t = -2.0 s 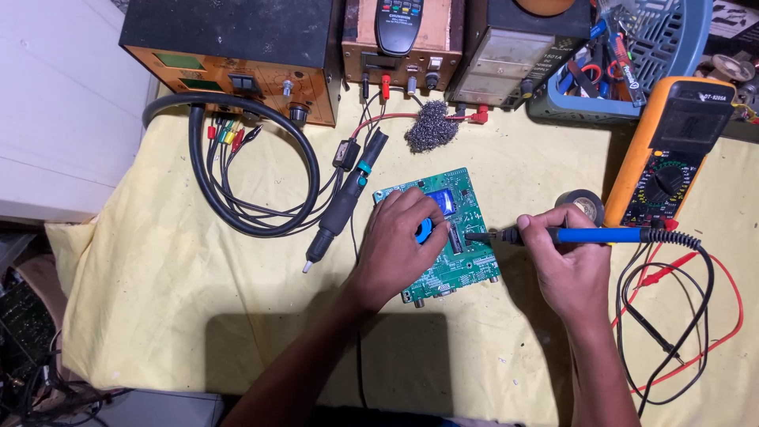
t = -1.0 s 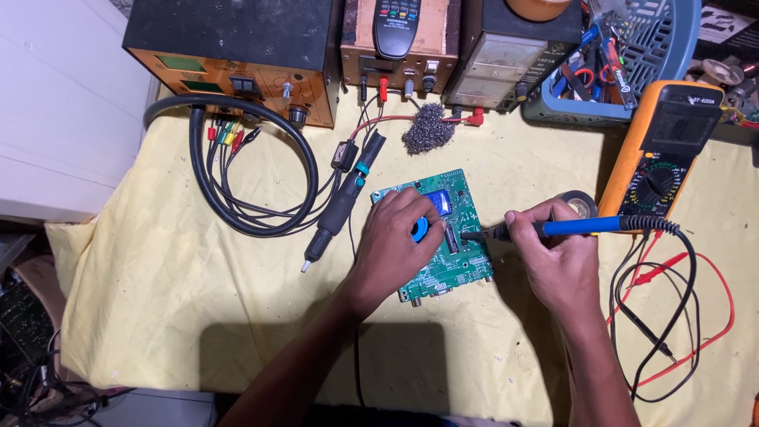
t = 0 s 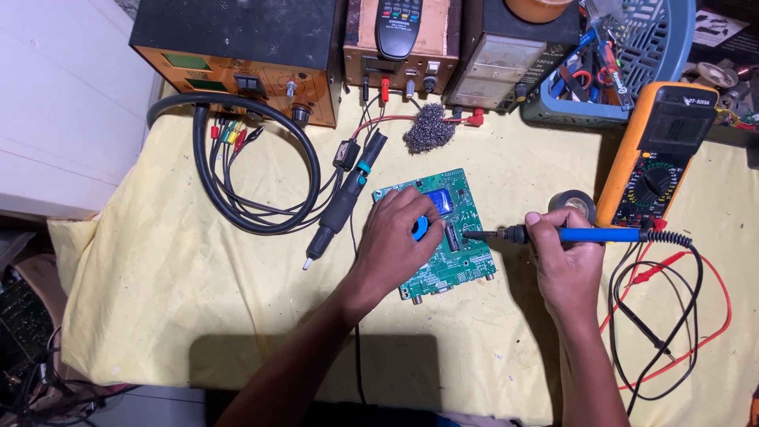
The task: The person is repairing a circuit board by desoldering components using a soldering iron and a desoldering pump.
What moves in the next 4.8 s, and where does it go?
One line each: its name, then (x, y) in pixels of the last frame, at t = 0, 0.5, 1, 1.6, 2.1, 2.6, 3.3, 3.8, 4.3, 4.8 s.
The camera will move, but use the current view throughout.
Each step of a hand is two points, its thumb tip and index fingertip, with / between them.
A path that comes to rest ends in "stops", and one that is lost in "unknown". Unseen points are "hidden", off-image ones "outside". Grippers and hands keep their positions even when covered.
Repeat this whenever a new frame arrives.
blue soldering iron: (567, 235) (564, 235) (564, 235) (540, 217) (578, 216) (582, 246) (567, 251) (568, 250) (568, 251) (564, 255)
small blue solder wire spool: (420, 228) (419, 228) (419, 227) (419, 229) (415, 227) (417, 228) (433, 240) stops
left hand: (435, 222)/(435, 225) (435, 222)/(435, 224) (436, 223)/(436, 225) (436, 223)/(436, 225) (437, 219)/(435, 222) (439, 222)/(440, 222) (448, 235)/(446, 238) stops
right hand: (532, 216)/(531, 228) (530, 216)/(528, 226) (530, 215)/(526, 226) (492, 209)/(499, 221) (549, 195)/(550, 215) (561, 217)/(557, 231) (538, 227)/(537, 237) (539, 226)/(537, 236) (540, 227)/(538, 237) (535, 230)/(535, 239)

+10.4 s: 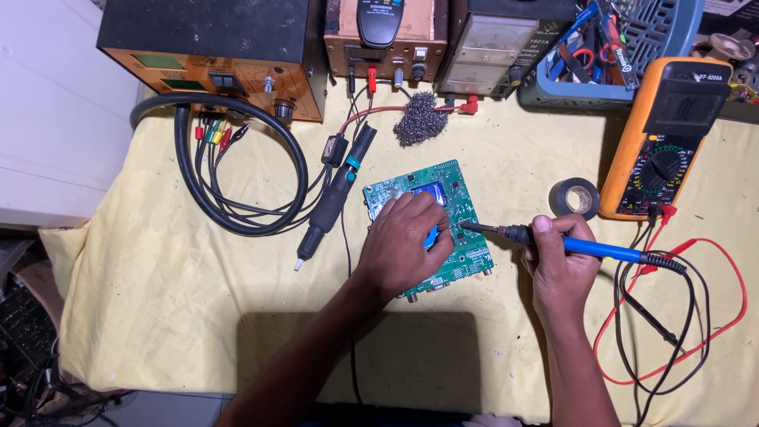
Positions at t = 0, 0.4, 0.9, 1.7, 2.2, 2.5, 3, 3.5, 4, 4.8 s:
right hand: (542, 215)/(540, 233) (540, 214)/(540, 232) (540, 215)/(539, 231) (541, 215)/(540, 233) (548, 216)/(546, 232) (541, 217)/(540, 235) (535, 223)/(537, 239) (534, 228)/(536, 238) (531, 228)/(534, 239) (529, 222)/(532, 231)

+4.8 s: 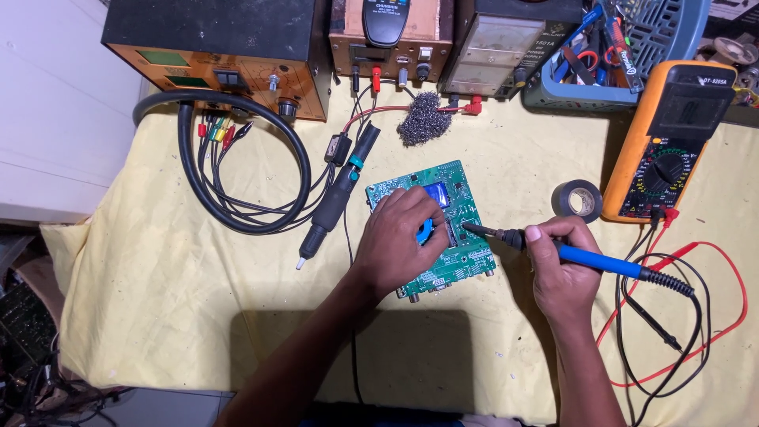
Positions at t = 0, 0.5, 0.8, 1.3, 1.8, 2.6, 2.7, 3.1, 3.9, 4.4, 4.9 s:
blue soldering iron: (565, 253) (565, 253) (563, 255) (563, 250) (565, 243) (558, 267) (558, 269) (555, 268) (558, 262) stops
right hand: (532, 224)/(534, 233) (533, 225)/(535, 234) (532, 224)/(535, 235) (531, 220)/(532, 232) (535, 214)/(535, 227) (523, 244)/(528, 244) (523, 246)/(528, 245) (520, 249)/(525, 244) stops

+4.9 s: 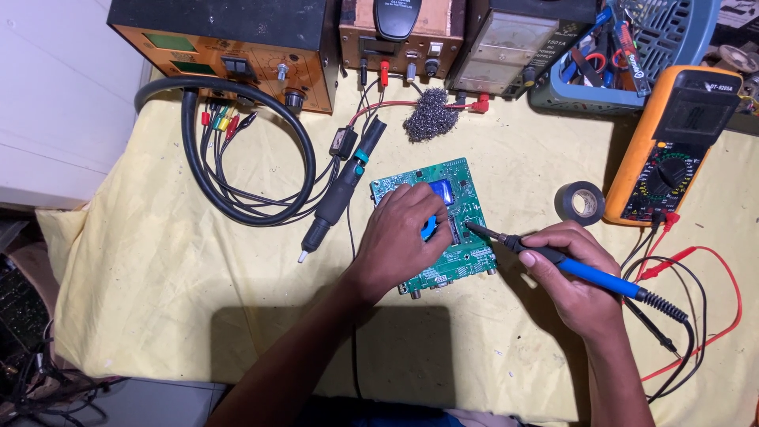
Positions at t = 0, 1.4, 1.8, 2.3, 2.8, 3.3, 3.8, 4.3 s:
blue soldering iron: (563, 263) (547, 240) (624, 204) (576, 246) stops
right hand: (523, 254)/(525, 243) (496, 232)/(497, 237) (581, 176)/(589, 203) (546, 219)/(545, 233) stops

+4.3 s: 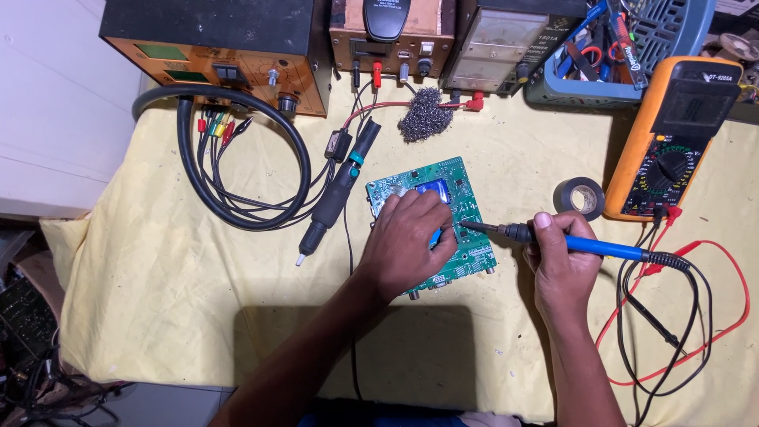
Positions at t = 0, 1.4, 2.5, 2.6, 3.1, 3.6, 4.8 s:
blue soldering iron: (570, 243) (570, 247) (573, 250) (572, 250) (572, 250) (564, 253) (542, 182)
small blue solder wire spool: (434, 237) (423, 225) (417, 222) stops
left hand: (446, 229)/(444, 232) (439, 222)/(442, 220) (435, 215)/(439, 217) (435, 217)/(438, 217) (434, 216)/(439, 217) (434, 217)/(439, 216) (431, 211)/(430, 218)
right hand: (540, 212)/(538, 231) (542, 221)/(541, 230) (544, 220)/(541, 232) (542, 220)/(539, 232) (543, 220)/(542, 232) (530, 223)/(531, 236) (496, 178)/(515, 206)

